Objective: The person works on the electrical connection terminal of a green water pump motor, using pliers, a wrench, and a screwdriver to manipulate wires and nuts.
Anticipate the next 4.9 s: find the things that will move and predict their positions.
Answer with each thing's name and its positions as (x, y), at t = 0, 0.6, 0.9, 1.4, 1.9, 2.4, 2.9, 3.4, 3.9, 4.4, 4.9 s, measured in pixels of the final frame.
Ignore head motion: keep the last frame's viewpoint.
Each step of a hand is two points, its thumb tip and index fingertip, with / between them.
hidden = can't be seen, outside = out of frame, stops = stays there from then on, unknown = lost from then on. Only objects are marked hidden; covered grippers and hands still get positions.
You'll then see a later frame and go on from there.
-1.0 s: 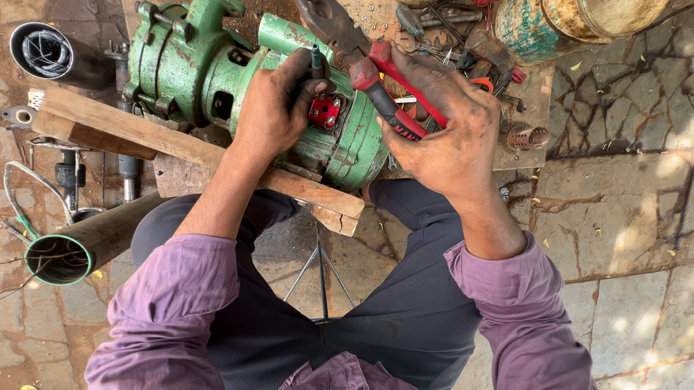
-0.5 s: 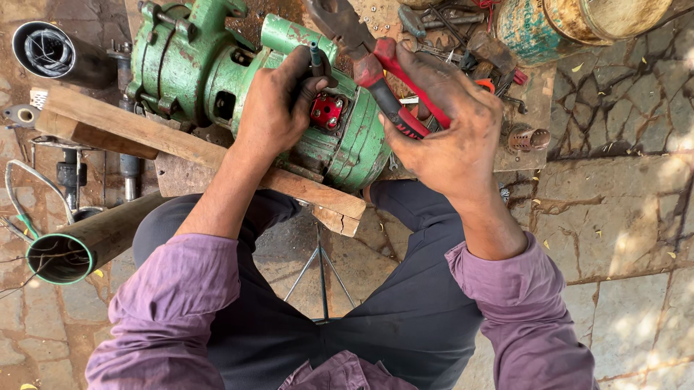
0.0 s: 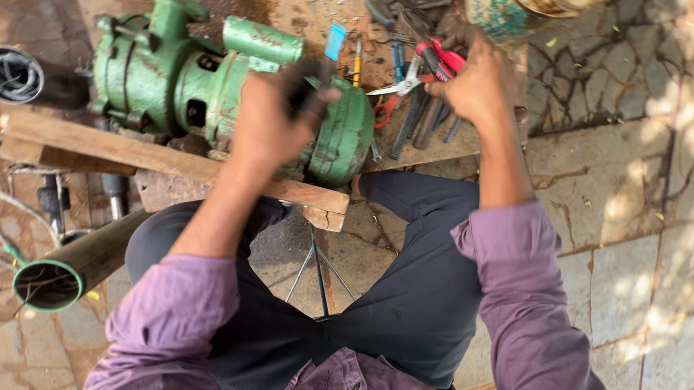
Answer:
red-handled pliers: (432, 52) (432, 55) (418, 60) (405, 66) stops
left hand: (332, 88)/(322, 80) (429, 172)/(414, 161) (282, 107)/(281, 94) (278, 104)/(271, 99) (276, 107)/(272, 96) (270, 109)/(266, 100) (281, 105)/(278, 93) (271, 107)/(271, 99) (277, 102)/(274, 95) (271, 105)/(269, 95) (265, 102)/(265, 96)
right hand: (427, 90)/(454, 48) (425, 82)/(440, 55) (402, 69)/(417, 46) (294, 100)/(295, 93) (297, 99)/(298, 94) (296, 101)/(297, 93) (365, 57)/(370, 51) (390, 83)/(387, 75) (382, 82)/(386, 77) (391, 80)/(391, 72) (382, 78)/(389, 66)

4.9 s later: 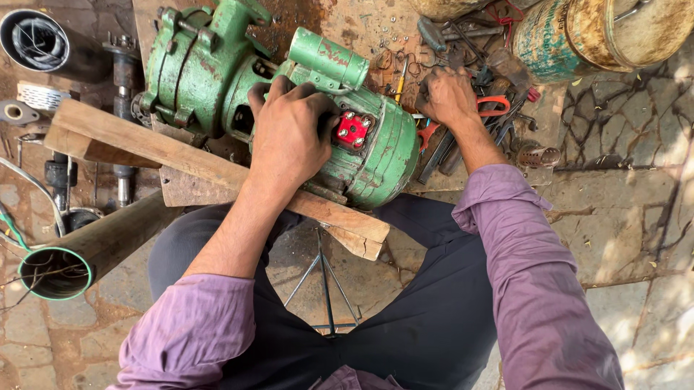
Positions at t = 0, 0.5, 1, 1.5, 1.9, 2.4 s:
left hand: (331, 119)/(332, 113) (330, 114)/(326, 106) (333, 107)/(321, 97) (328, 115)/(324, 95) (331, 118)/(329, 106) (331, 118)/(329, 105)
right hand: (421, 98)/(430, 88) (407, 78)/(411, 76) (365, 102)/(379, 107) (417, 63)/(429, 60) (431, 87)/(422, 79) (391, 91)/(391, 87)

